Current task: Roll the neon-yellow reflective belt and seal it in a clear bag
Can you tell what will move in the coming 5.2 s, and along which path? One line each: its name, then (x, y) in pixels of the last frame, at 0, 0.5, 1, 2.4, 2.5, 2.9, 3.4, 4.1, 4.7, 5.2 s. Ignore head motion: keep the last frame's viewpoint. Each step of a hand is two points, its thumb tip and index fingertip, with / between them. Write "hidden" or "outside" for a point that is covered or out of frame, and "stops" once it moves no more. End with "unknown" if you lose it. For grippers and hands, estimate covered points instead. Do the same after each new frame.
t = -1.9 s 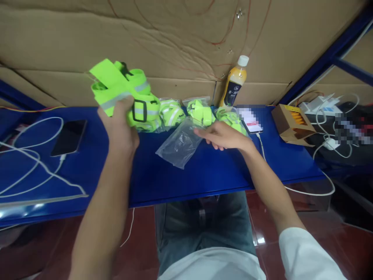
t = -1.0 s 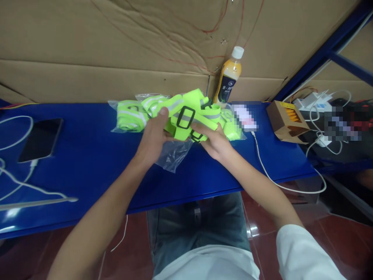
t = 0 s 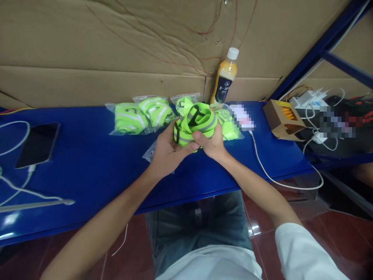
neon-yellow reflective belt: (196, 124) (188, 127) (221, 104) (218, 137) (217, 138) (210, 140) (210, 142) (207, 133) (205, 132) (205, 140)
clear zip bag: (152, 152) (152, 152) (182, 142) (190, 141) (190, 142) (186, 145) (159, 135) (186, 142) (184, 141) (187, 143)
left hand: (200, 146)/(192, 124) (189, 135)/(185, 123) (193, 148)/(176, 118) (195, 150)/(197, 118) (195, 150)/(196, 118) (191, 148)/(195, 121) (194, 152)/(198, 126) (200, 153)/(190, 119) (200, 152)/(189, 121) (203, 153)/(194, 125)
right hand: (193, 133)/(196, 113) (183, 147)/(180, 130) (217, 100)/(210, 95) (210, 137)/(207, 127) unknown

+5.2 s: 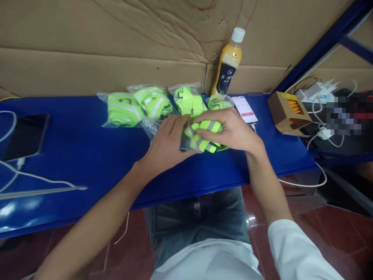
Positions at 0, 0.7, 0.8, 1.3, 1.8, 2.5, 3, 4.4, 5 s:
neon-yellow reflective belt: (205, 135) (201, 134) (201, 137) (202, 128) (190, 121) (186, 123) (183, 127) (188, 127) (188, 130)
clear zip bag: (185, 137) (152, 130) (155, 132) (181, 134) (173, 128) (131, 118) (167, 127) (174, 134) (178, 134)
left hand: (202, 148)/(193, 118) (198, 144)/(194, 115) (199, 144)/(196, 117) (200, 143)/(190, 109) (198, 139)/(177, 95) (193, 138)/(178, 112) (181, 131)/(178, 108) (194, 140)/(187, 118) (195, 140)/(190, 117)
right hand: (197, 131)/(192, 128) (195, 137)/(191, 128) (194, 138)/(191, 132) (198, 139)/(197, 118) (190, 130)/(190, 110) (182, 131)/(184, 118) (192, 131)/(177, 117) (186, 129)/(183, 120) (187, 127)/(182, 124)

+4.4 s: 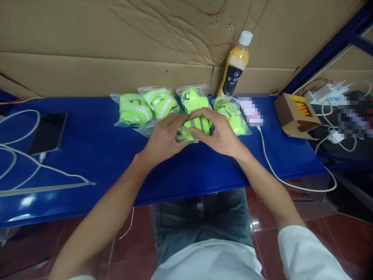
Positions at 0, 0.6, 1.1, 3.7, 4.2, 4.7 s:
neon-yellow reflective belt: (195, 128) (194, 130) (185, 124) (188, 134) (188, 140) (186, 138)
clear zip bag: (181, 134) (184, 133) (179, 126) (188, 130) (188, 134) (186, 133)
left hand: (200, 140)/(194, 118) (201, 140)/(196, 118) (198, 138)/(190, 112) (184, 110)/(185, 111) (179, 106)/(181, 116) (171, 102)/(177, 114)
right hand: (193, 129)/(190, 121) (193, 127)/(189, 124) (189, 126)/(188, 115) (195, 112)/(201, 125) (200, 106)/(201, 116) (204, 105)/(206, 111)

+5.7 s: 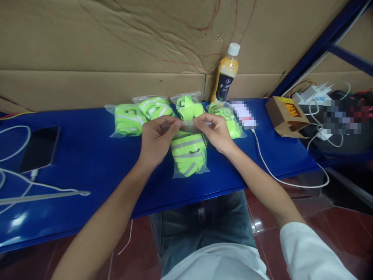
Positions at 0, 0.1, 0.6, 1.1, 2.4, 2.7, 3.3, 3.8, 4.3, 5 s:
neon-yellow reflective belt: (189, 154) (189, 154) (187, 154) (186, 157) (185, 150) (187, 153) (181, 142) (185, 163) stops
clear zip bag: (189, 149) (189, 150) (187, 151) (186, 152) (186, 146) (187, 148) (181, 138) (185, 166) stops
clear bag containing a rolled neon belt: (228, 120) (228, 120) (228, 120) (228, 120) (228, 120) (228, 120) (228, 120) (222, 115) (177, 120) (183, 139)
left hand: (184, 122)/(182, 125) (183, 121)/(182, 126) (182, 121)/(177, 123) (185, 123)/(182, 129) (177, 118)/(178, 120) (185, 124)/(179, 128) (168, 114)/(169, 117) (178, 125)/(172, 115) (185, 129)/(181, 119) (190, 133)/(189, 132)
right hand: (190, 119)/(196, 128) (190, 120)/(196, 128) (190, 122)/(194, 127) (189, 124)/(191, 126) (192, 118)/(194, 121) (189, 122)/(192, 125) (198, 112)/(195, 117) (218, 132)/(223, 107) (189, 138)/(193, 97) (173, 148)/(188, 141)

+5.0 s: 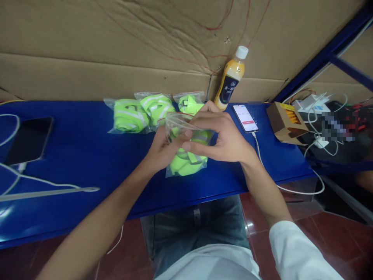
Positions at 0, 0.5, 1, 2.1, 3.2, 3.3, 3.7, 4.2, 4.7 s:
clear bag containing a rolled neon belt: (189, 141) (191, 138) (190, 140) (193, 143) (198, 145) (198, 145) (191, 140) (196, 149) (197, 149)
left hand: (195, 135)/(193, 133) (185, 121)/(186, 122) unknown
right hand: (179, 149)/(193, 142) (198, 127)/(204, 124) (212, 119)/(211, 120) (201, 122)/(204, 127) (196, 130)/(200, 131) (196, 130)/(198, 127) (185, 145)/(184, 136) (188, 138)/(192, 131) (192, 136)/(196, 140)

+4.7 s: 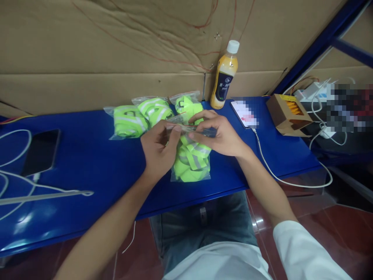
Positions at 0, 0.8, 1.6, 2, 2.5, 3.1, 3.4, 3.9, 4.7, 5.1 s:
left hand: (181, 125)/(181, 132) (188, 128)/(182, 134) (188, 129)/(183, 130) (189, 129)/(183, 131) (187, 128)/(185, 132) (185, 128)/(179, 133) (185, 127)/(181, 129) (182, 126)/(180, 129) (178, 121)/(174, 132) (179, 123)/(175, 131)
right hand: (188, 137)/(192, 140) (185, 135)/(191, 134) (187, 132)/(193, 132) (188, 128)/(192, 130) (189, 127)/(192, 129) (185, 129)/(188, 130) (186, 129)/(192, 131) (194, 125)/(197, 129) (194, 119)/(200, 126) (192, 121)/(197, 124)

